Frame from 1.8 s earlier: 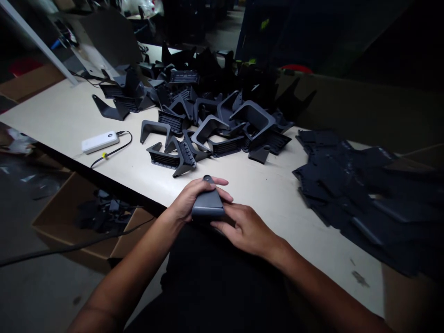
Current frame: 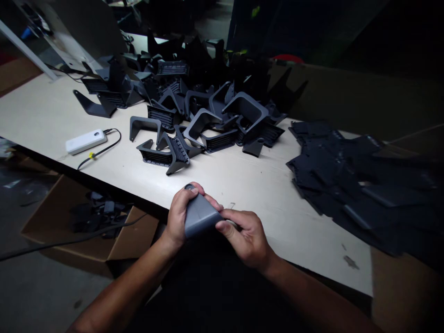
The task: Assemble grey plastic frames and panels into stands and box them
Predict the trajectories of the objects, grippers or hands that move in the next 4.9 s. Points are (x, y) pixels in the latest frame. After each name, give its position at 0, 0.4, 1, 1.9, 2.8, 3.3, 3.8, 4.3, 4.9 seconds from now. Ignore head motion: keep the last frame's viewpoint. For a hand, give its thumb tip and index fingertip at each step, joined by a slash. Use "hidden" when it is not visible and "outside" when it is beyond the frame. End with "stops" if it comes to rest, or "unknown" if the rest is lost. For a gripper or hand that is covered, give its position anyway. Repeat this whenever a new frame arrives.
grey plastic stand with keyhole panel: (201, 215) (203, 211) (207, 203) (202, 207) (203, 212) (223, 209) (216, 181) (207, 196) (204, 196)
left hand: (196, 189)/(200, 193) (195, 178)/(194, 181) (194, 176)/(196, 173) (202, 180)/(204, 186) (194, 178)/(196, 181) (210, 184)/(203, 197) (201, 186)/(195, 195) (207, 176)/(214, 177) (198, 176)/(202, 175)
right hand: (215, 220)/(213, 228) (220, 206)/(209, 207) (214, 201)/(211, 200) (217, 214)/(206, 207) (218, 204)/(210, 213) (223, 187)/(220, 197) (235, 181)/(226, 189) (214, 208)/(207, 203) (217, 203)/(209, 192)

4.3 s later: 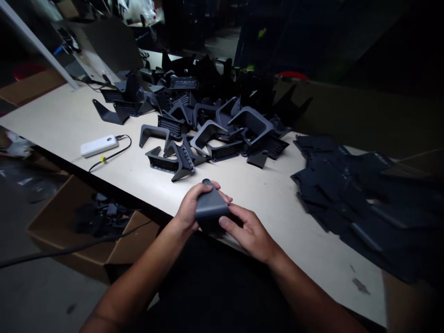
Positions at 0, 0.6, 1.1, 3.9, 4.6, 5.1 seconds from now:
grey plastic stand with keyhole panel: (211, 205) (208, 205) (216, 222) hidden hidden hidden
left hand: (212, 185)/(219, 187) (204, 185)/(208, 184) (192, 195)/(200, 202) unknown
right hand: (218, 217)/(211, 212) (221, 213)/(214, 201) (223, 213)/(218, 220) unknown

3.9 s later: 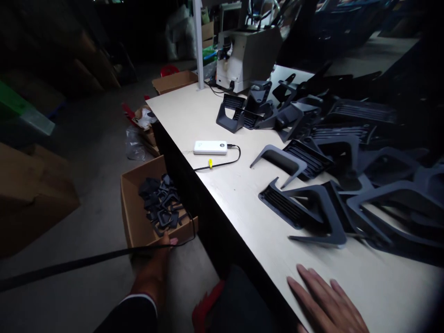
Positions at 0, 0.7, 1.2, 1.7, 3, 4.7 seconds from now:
grey U-shaped ribbed frame: (288, 207) (288, 207) (288, 207) (288, 207) (299, 239) hidden
grey U-shaped ribbed frame: (333, 215) (333, 215) (333, 215) (321, 207) outside outside

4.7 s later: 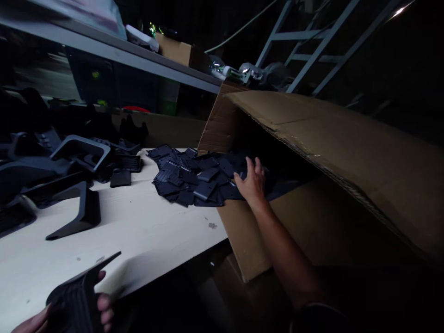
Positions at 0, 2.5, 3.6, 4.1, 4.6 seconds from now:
grey U-shaped ribbed frame: hidden (116, 303) (107, 306) (96, 315) (78, 326)

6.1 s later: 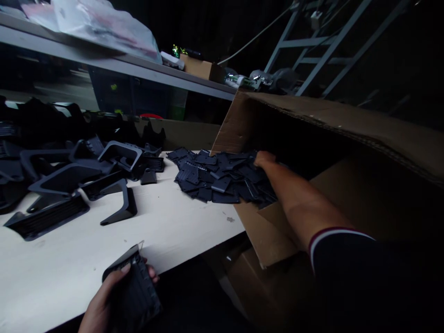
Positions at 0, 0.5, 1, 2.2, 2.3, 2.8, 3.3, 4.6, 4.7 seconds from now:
grey U-shaped ribbed frame: (135, 291) (138, 306) hidden (166, 304) (162, 304) (168, 302) (179, 279) (161, 305) (158, 308)
flat grey keyhole panel: hidden hidden hidden (206, 168) (206, 168) (204, 173) (190, 192) (195, 196) (194, 183)
left hand: (135, 267)/(144, 263) (142, 279)/(149, 276) unknown
right hand: (253, 160)/(257, 156) (228, 167)/(231, 163) (210, 172)/(206, 167) (216, 176)/(212, 169) (217, 176)/(214, 170) (212, 175)/(212, 172) (196, 185)/(197, 183) (200, 192)/(198, 186) (200, 184)/(200, 179)

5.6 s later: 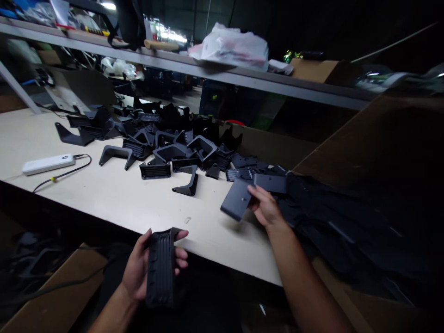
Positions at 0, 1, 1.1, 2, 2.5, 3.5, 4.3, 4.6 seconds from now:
grey U-shaped ribbed frame: (162, 268) (162, 232) (162, 232) (161, 223) (168, 225) (167, 235) (173, 229) (159, 208)
flat grey keyhole panel: (237, 199) (215, 211) (210, 212) (169, 231) (172, 233) (174, 239) (174, 225) (161, 204)
left hand: (156, 231)/(185, 235) (138, 207)/(167, 207) (141, 205)/(168, 206) (153, 207)/(173, 206) (157, 207)/(178, 203) unknown
right hand: (248, 187)/(247, 188) (213, 218)/(213, 204) (206, 220)/(207, 206) (163, 232)/(167, 209) (170, 218)/(165, 220) (187, 224)/(184, 233) (182, 195)/(185, 207) (187, 201)/(180, 210)

